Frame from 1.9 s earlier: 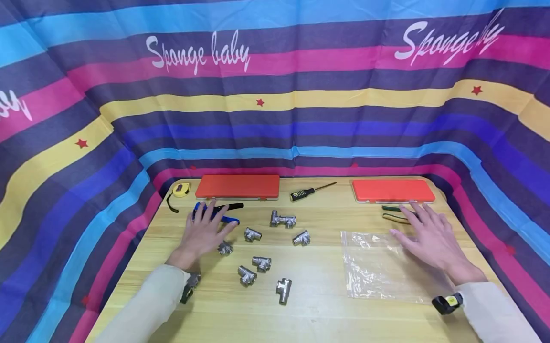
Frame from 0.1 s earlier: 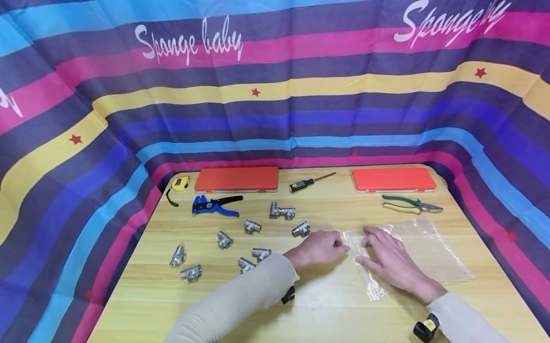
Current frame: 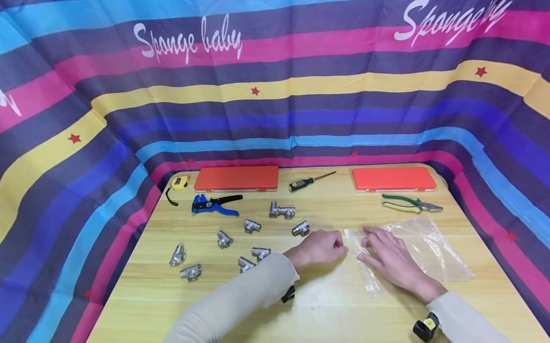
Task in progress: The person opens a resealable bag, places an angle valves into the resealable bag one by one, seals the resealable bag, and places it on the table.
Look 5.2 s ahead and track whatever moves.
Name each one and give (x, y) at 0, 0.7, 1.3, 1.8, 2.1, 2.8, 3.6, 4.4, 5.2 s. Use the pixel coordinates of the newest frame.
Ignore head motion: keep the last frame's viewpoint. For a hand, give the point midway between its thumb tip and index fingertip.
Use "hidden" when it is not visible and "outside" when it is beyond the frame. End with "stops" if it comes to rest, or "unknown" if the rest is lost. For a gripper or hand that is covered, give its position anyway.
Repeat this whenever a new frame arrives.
clear resealable plastic bag: (407, 255) (402, 252) (403, 255) (403, 256) (401, 255) (401, 257) (396, 259) (396, 255) (389, 245)
left hand: (345, 254) (354, 255) (356, 253) (357, 255) (356, 252) (355, 256) (352, 244) (352, 256) (339, 249)
right hand: (362, 255) (361, 244) (358, 246) (360, 248) (356, 246) (360, 251) (359, 249) (358, 246) (373, 256)

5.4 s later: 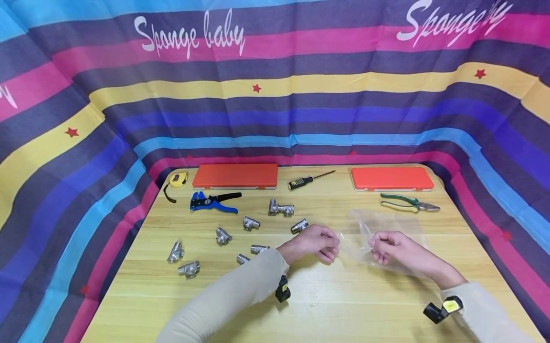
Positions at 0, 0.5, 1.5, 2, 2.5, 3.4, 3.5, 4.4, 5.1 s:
clear resealable plastic bag: (387, 243) (388, 252) (378, 249) (376, 247) stops
silver angle valve: (300, 226) (300, 226) (300, 226) (300, 226) (300, 226) hidden hidden (306, 224) (348, 239)
left hand: (340, 247) (345, 242) (346, 237) (345, 230) (343, 231) (333, 229) (320, 226) (299, 228) (337, 246)
right hand: (373, 253) (364, 256) (381, 245) (389, 252) (363, 243) (373, 245) (374, 243) (379, 243) (368, 242)

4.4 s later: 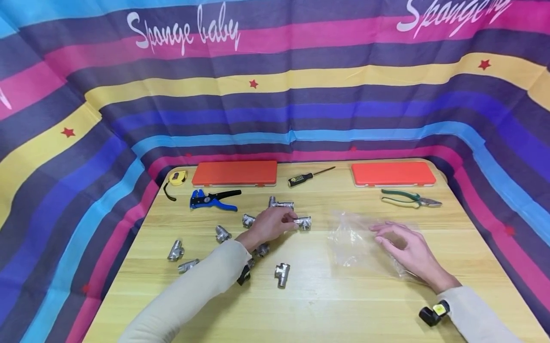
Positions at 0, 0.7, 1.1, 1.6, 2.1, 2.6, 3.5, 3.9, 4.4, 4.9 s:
silver angle valve: (302, 223) (342, 239) (378, 261) stops
silver angle valve: (273, 201) (273, 201) (273, 201) (274, 204) (274, 218) (279, 219) (347, 233) (368, 242) stops
left hand: (298, 226) (336, 243) (328, 239) (269, 201) (269, 219) (274, 221) (342, 240) (330, 233) (287, 211) (285, 217)
right hand: (379, 240) (368, 239) (367, 244) (370, 238) (371, 240) (373, 239) stops

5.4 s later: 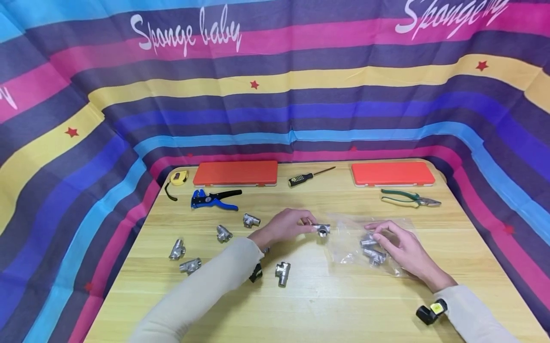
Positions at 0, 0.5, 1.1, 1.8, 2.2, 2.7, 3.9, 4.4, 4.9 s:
silver angle valve: (321, 230) (353, 242) (362, 244) (362, 244) (362, 244) (362, 244) hidden hidden hidden
silver angle valve: (251, 221) (251, 221) (251, 221) (252, 221) (253, 221) (296, 227) (360, 245) stops
left hand: (318, 231) (346, 246) (276, 219) (245, 224) (248, 226) (291, 230) (292, 239) (271, 268) (276, 274)

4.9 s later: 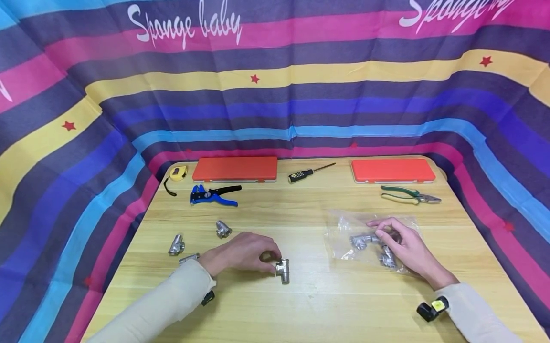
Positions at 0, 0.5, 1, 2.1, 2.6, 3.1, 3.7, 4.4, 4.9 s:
silver angle valve: (283, 271) (283, 266) (319, 233) (361, 244) (361, 244) (361, 244) (361, 244) hidden hidden
silver angle valve: (258, 245) (258, 245) (258, 245) (258, 245) (258, 245) (258, 248) (292, 229) (353, 238) (352, 238)
left hand: (276, 271) (279, 266) (317, 237) (294, 230) (245, 241) (252, 245) (286, 232) (341, 235) (261, 217)

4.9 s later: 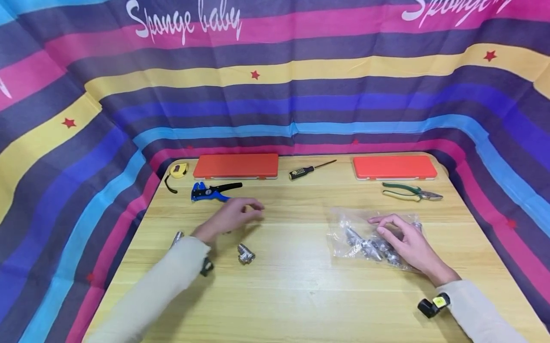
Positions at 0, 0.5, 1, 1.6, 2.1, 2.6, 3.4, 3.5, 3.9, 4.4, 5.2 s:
silver angle valve: (224, 226) (225, 226) (229, 225) (295, 224) (349, 231) stops
silver angle valve: (246, 253) (246, 253) (246, 253) (246, 253) (246, 253) (246, 253) (246, 253) (246, 253) (248, 252) (293, 235) (360, 243)
left hand: (262, 214) (218, 226) (220, 228) (288, 226) (340, 233) (323, 231) (233, 250) (236, 247) (240, 250) (285, 239) (347, 239)

